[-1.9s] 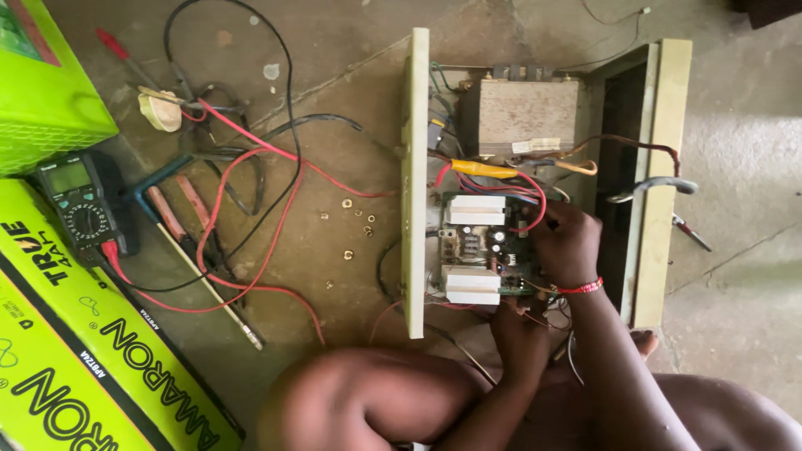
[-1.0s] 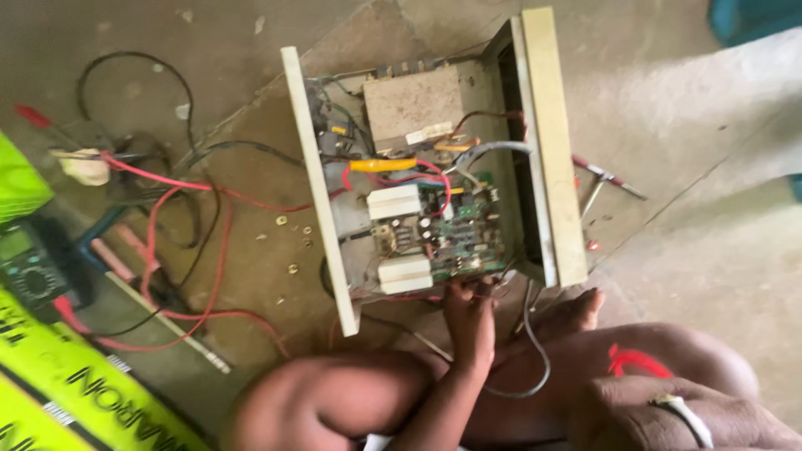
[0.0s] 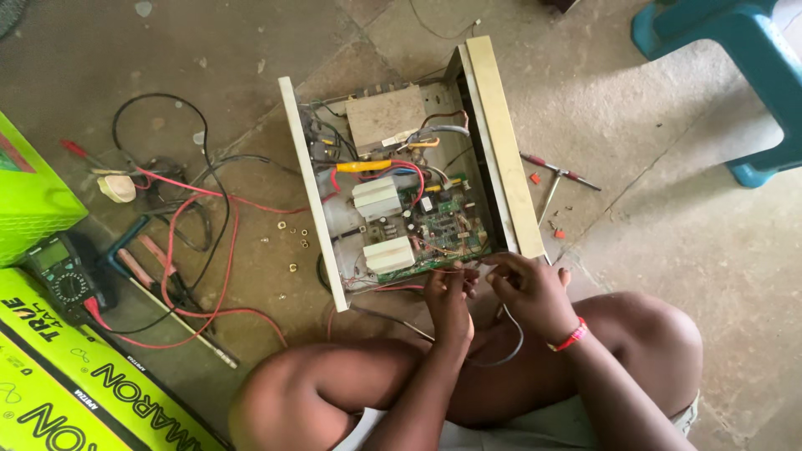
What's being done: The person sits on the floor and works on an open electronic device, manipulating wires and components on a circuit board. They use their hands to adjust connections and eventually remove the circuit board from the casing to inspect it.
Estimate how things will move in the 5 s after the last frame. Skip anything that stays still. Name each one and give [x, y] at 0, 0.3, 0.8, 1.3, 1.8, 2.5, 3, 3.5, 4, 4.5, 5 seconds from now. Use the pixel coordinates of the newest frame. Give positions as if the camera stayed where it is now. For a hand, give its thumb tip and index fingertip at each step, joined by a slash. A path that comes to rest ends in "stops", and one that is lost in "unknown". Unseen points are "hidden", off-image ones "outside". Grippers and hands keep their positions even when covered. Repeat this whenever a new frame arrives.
left hand: [458, 264]/[463, 269] [458, 264]/[466, 272] [460, 259]/[473, 280] [461, 255]/[471, 264] [480, 252]/[483, 267] [489, 249]/[492, 247] [494, 252]/[494, 250] [484, 252]/[486, 257] [472, 253]/[478, 263] [461, 250]/[469, 268] [454, 248]/[462, 268]
right hand: [497, 282]/[489, 263] [479, 281]/[482, 248] [483, 263]/[482, 253] [482, 256]/[487, 253] [484, 274]/[485, 265] [504, 290]/[500, 276] [499, 306]/[499, 298] [489, 295]/[487, 285] [482, 298]/[480, 283] [485, 293]/[488, 266] [484, 291]/[483, 255]

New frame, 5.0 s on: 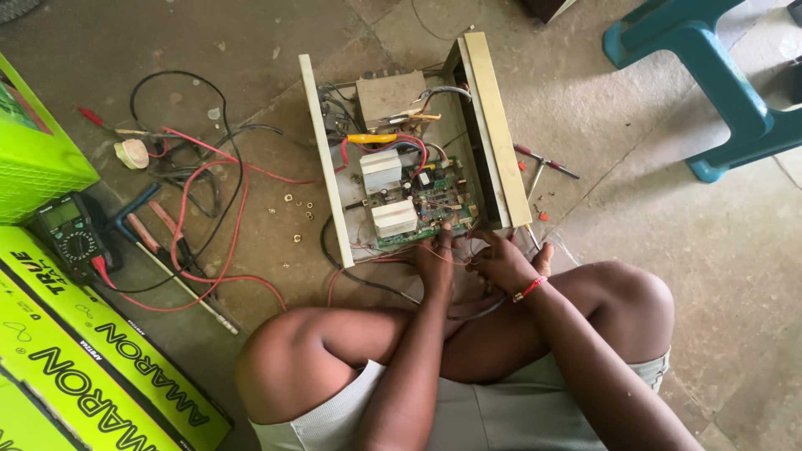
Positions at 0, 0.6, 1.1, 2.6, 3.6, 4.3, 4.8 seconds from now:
red and black wire with white connector: hidden hidden hidden [467, 228] [410, 193] [364, 192] [351, 192]
orange and brown wire with white connector: hidden hidden [484, 205] [479, 202] [480, 171] [502, 159] [497, 157]
left hand: [446, 225]/[455, 245] [445, 220]/[450, 249] [453, 223]/[456, 239] [478, 222]/[458, 206] [429, 197]/[431, 194] [387, 197]/[388, 191] [370, 194]/[375, 197]
right hand: [475, 264]/[473, 233] [482, 246]/[490, 230] [492, 211]/[498, 198] [495, 192]/[491, 171] [495, 166]/[492, 155] [536, 119]/[532, 113] [529, 114]/[526, 106]

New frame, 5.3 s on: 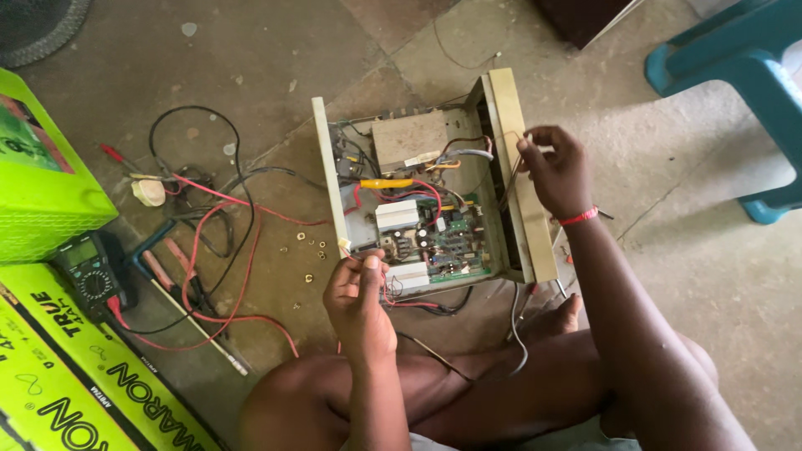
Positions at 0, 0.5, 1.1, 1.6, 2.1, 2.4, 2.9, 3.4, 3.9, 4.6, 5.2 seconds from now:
red and black wire with white connector: [352, 256] [352, 254] [353, 250] [337, 253] [318, 277] [321, 346] [302, 303] [292, 312] [282, 322] [275, 320] [285, 323]
orange and brown wire with white connector: [513, 177] [485, 133] [477, 152] [470, 170] stops
thin gray wire: [482, 139] [444, 99] [422, 106] [445, 99] hidden hidden hidden hidden hidden hidden hidden
left hand: [372, 261]/[377, 263] [374, 258]/[379, 254] [375, 255]/[380, 251] [360, 259]/[365, 257] [342, 284]/[349, 279] [343, 351]/[348, 342] [314, 317]/[310, 315] [311, 323]/[291, 323] [308, 330]/[285, 330] [289, 331]/[284, 329] [299, 333]/[294, 334]
right hand: [522, 143]/[526, 135] [469, 89]/[474, 74] [440, 107]/[439, 93] [495, 108]/[490, 103] [539, 245]/[528, 236] [483, 295]/[477, 281] [481, 290]/[475, 273] [516, 261]/[504, 244] [459, 269]/[462, 263] [456, 269]/[450, 248] [395, 294]/[370, 269]

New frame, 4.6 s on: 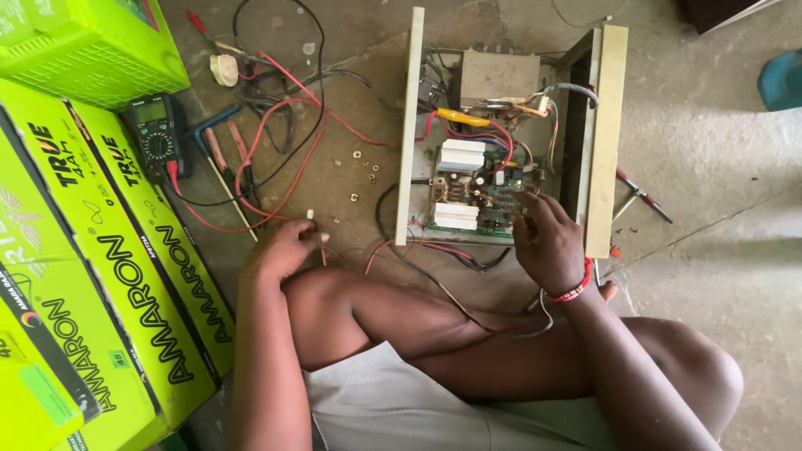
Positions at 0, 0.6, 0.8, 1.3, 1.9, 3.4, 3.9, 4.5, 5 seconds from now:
red and black wire with white connector: [312, 224] [319, 231] [316, 237] [310, 245] stops
thin orange wire with small plug: hidden [427, 175] [414, 149] [374, 162] [365, 148] [391, 125] [402, 123] [415, 134] [409, 113]
left hand: [324, 238]/[317, 236] [330, 243]/[324, 246] [334, 252]/[322, 253] [302, 248]/[280, 243] [367, 147]/[389, 130] [391, 130]/[392, 105] [396, 135]/[397, 127] [398, 146]/[398, 135] [393, 146]/[394, 125]
right hand: [516, 215]/[517, 192] [452, 218]/[439, 183] [404, 197]/[388, 164] [376, 195]/[355, 176] [382, 183]/[382, 185] [414, 144]/[396, 117] [406, 122]/[396, 111] [533, 234]/[528, 217] [519, 237]/[513, 218]

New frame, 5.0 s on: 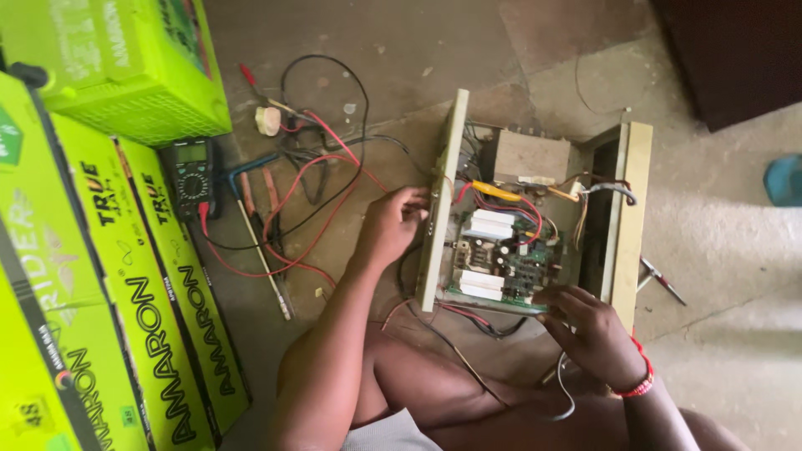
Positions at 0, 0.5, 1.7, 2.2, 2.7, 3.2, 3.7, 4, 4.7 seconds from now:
left hand: [422, 213]/[426, 193] [420, 211]/[420, 191] [409, 211]/[412, 198] [515, 305]/[524, 267] [507, 302]/[516, 264] [491, 291]/[497, 274] [492, 289]/[498, 267] [489, 289]/[497, 262] [488, 291]/[492, 275]
right hand: [544, 317]/[538, 297] [537, 298]/[533, 281] [670, 307]/[668, 281] [714, 356]/[708, 344] [712, 362]/[709, 361] [628, 305]/[627, 309] [541, 254]/[543, 241] [547, 248]/[548, 232] [542, 250]/[541, 231]

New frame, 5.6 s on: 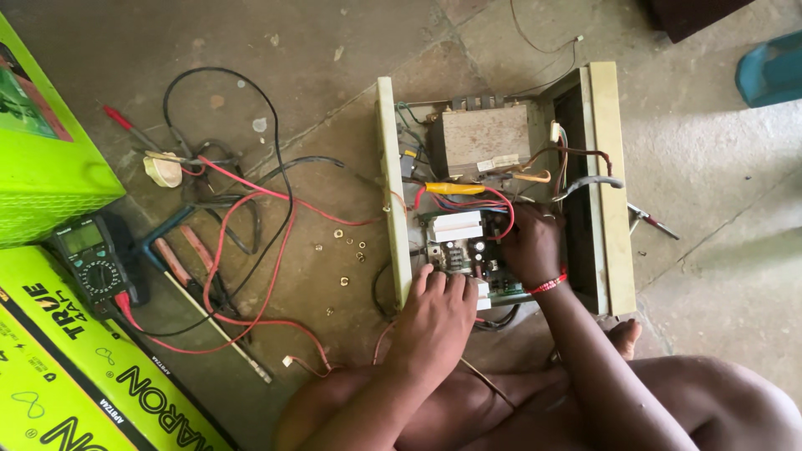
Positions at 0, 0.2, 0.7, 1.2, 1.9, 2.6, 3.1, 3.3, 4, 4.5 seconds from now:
left hand: [470, 305]/[466, 283] [473, 305]/[473, 269] [472, 300]/[470, 215] [471, 315]/[467, 213] [469, 312]/[467, 213] [470, 313]/[466, 212] [472, 308]/[466, 213] [466, 291]/[467, 214] [470, 306]/[472, 218] [473, 307]/[478, 258]
right hand: [506, 223]/[503, 214] [501, 219]/[501, 214] [504, 220]/[499, 214] [495, 216]/[496, 210] [495, 215]/[498, 211] [515, 212]/[509, 207] [513, 213]/[513, 206] [515, 220]/[515, 214] [554, 354]/[541, 348] [588, 393]/[575, 390]

